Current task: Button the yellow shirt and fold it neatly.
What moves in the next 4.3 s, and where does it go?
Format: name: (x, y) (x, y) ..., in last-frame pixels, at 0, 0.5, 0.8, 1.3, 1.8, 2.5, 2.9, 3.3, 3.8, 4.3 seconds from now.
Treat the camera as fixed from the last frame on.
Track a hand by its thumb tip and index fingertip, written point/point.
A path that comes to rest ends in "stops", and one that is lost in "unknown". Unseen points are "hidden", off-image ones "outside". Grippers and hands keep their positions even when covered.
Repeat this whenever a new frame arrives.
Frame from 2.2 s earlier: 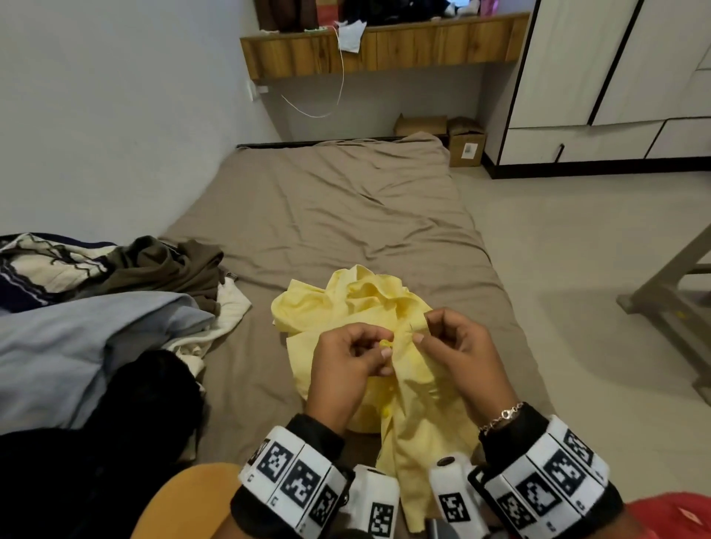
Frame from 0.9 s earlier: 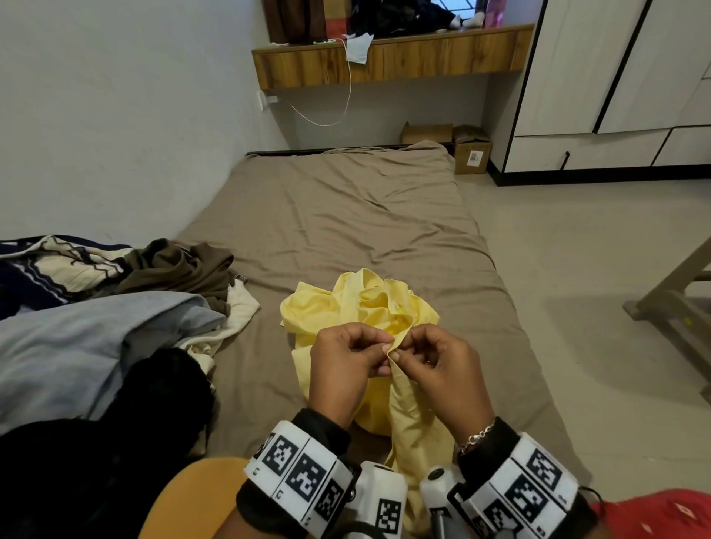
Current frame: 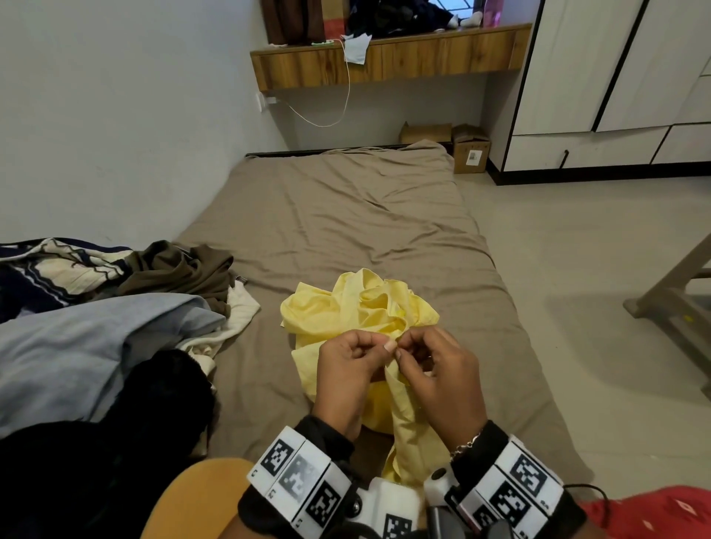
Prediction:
yellow button-up shirt: (378, 325) (375, 330) (398, 342) (415, 363) (405, 360) (394, 340) (383, 339) stops
left hand: (394, 342)/(395, 337) (388, 337)/(401, 350) (392, 322)/(398, 329) (404, 346)/(416, 346) (430, 407)/(421, 402) (422, 371)/(425, 377) (423, 372)/(427, 369) (420, 367)/(423, 365) (420, 366)/(418, 359) (415, 364)/(419, 360)
right hand: (395, 346)/(394, 346) (393, 346)/(392, 341) (411, 328)/(410, 336) (475, 354)/(489, 358) (487, 404)/(478, 399) (432, 350)/(439, 347) (424, 373)/(425, 368) (431, 371)/(431, 363) (423, 377)/(428, 375) (422, 369)/(422, 369)

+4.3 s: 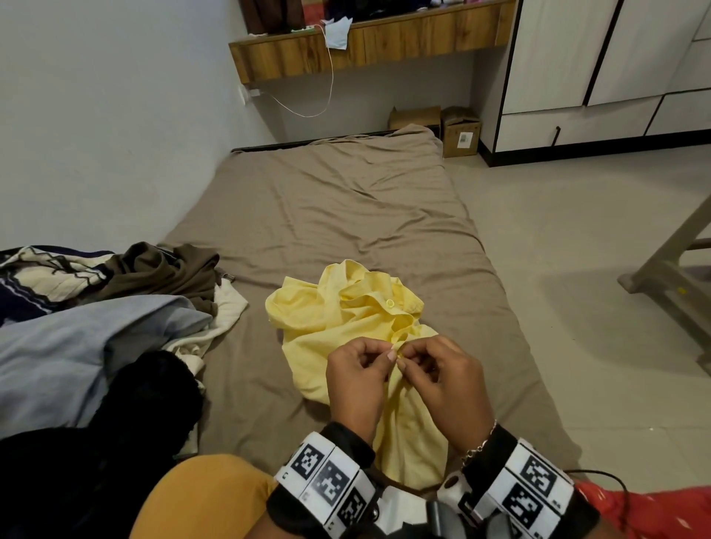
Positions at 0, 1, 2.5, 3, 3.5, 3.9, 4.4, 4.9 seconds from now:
yellow button-up shirt: (361, 331) (349, 365) (312, 279) (306, 333) (262, 349) (267, 384) (278, 369) (285, 346)
left hand: (395, 352)/(397, 348) (345, 365)/(343, 351) (206, 151)/(225, 148) (198, 231)/(188, 212) (99, 216)/(112, 237) (209, 328)/(225, 334) (146, 288)/(136, 270) (67, 320)/(47, 312)
right hand: (399, 357)/(400, 357) (363, 344)/(361, 347) (334, 85)/(318, 112) (332, 225)/(334, 225) (343, 356)/(339, 325) (311, 395)/(298, 398) (372, 292)/(366, 286) (479, 354)/(457, 343)

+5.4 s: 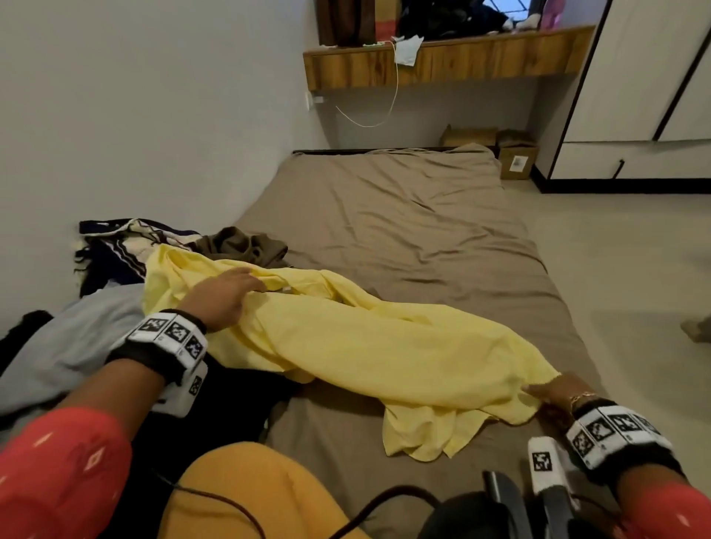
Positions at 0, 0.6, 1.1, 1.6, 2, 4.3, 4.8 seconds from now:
yellow button-up shirt: (367, 347) (390, 278) (370, 275) (393, 238) (412, 313) hidden hidden
left hand: (233, 301)/(260, 290) (323, 159)/(319, 164) (299, 158)/(291, 166) (243, 121)/(229, 149) (350, 301)/(332, 291) unknown
right hand: (524, 388)/(546, 396) (490, 276)/(490, 267) (452, 310)/(460, 313) (570, 151)/(550, 150) (560, 156)/(544, 151) unknown

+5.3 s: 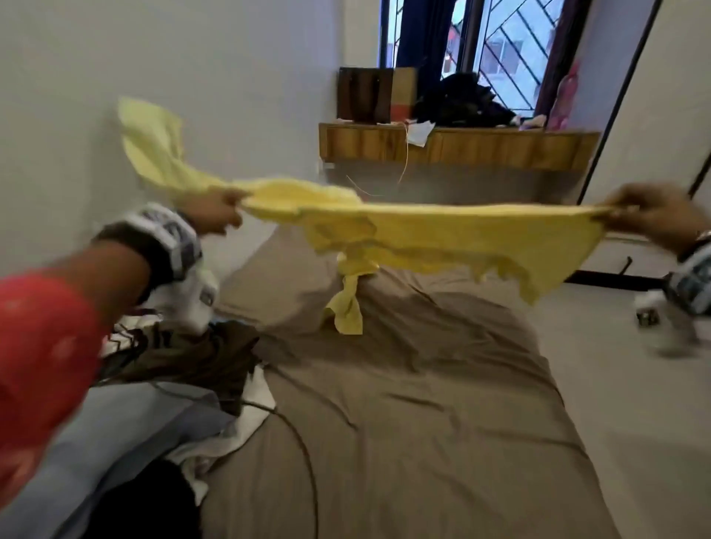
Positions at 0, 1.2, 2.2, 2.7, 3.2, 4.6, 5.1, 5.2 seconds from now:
yellow button-up shirt: hidden (407, 406) (403, 410) (408, 405) (412, 407) (402, 404) (391, 399) (396, 399)

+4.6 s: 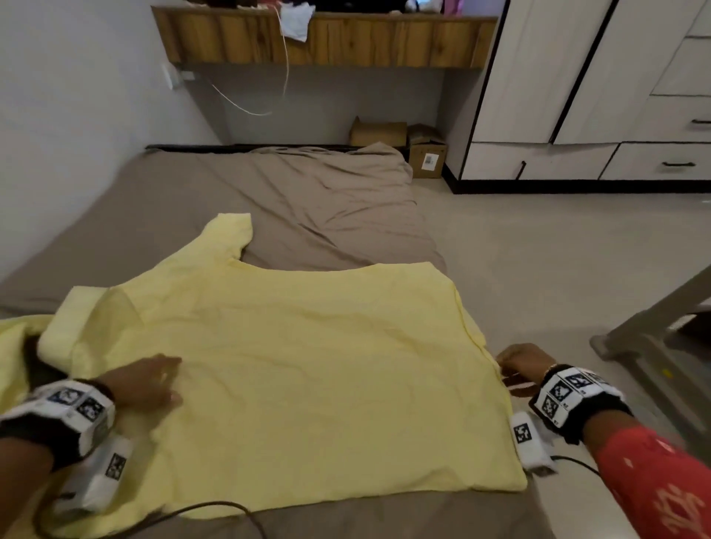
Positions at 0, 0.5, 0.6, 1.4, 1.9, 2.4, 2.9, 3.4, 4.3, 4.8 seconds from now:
yellow button-up shirt: (300, 378) (273, 389) (278, 388) (274, 427) (291, 388) (298, 360) (298, 358) (285, 393) (277, 381) (285, 392)
left hand: (178, 391)/(173, 349) outside/(111, 454) outside/(93, 496) outside (39, 355)/(51, 348) (174, 444)/(204, 387) (119, 444)/(168, 413) (78, 410)/(67, 379) (104, 494)/(122, 422) (106, 472)/(86, 438)
right hand: (501, 367)/(499, 370) (460, 478)/(457, 391) (446, 488)/(431, 416) outside (521, 391)/(501, 386) (482, 390)/(460, 348) (490, 415)/(471, 394) (505, 457)/(454, 417) (283, 373)/(281, 338) (458, 341)/(450, 324)

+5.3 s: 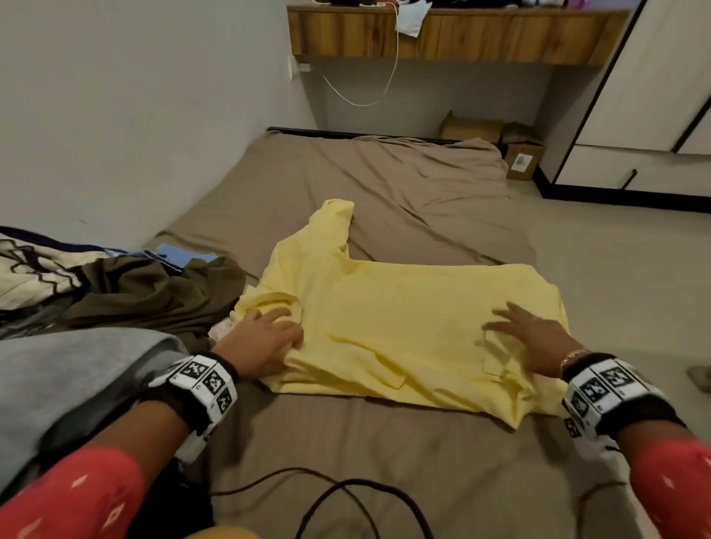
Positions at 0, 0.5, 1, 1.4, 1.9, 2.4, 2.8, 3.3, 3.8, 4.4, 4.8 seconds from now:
yellow button-up shirt: (394, 328) (408, 329) (408, 327) (397, 328) (400, 329) (404, 322) (403, 328) (406, 344) (406, 344) (400, 350) (393, 346)
left hand: (263, 392)/(286, 352) (248, 359)/(252, 362) (268, 353)/(268, 329) (246, 354)/(246, 345) (298, 398)/(291, 338) (283, 360)/(278, 326) (263, 383)/(293, 334) (264, 391)/(293, 360) (306, 271)/(305, 271) (295, 261)/(290, 264) (258, 251)/(263, 249)
right hand: (512, 353)/(480, 326) (562, 325)/(563, 322) (564, 382)/(578, 369) (548, 369)/(560, 355) (539, 429)/(551, 368) (629, 350)/(574, 307) (558, 425)/(533, 359) (602, 487)/(527, 382) (533, 307)/(515, 300) (517, 292)/(515, 284) (535, 297)/(538, 293)

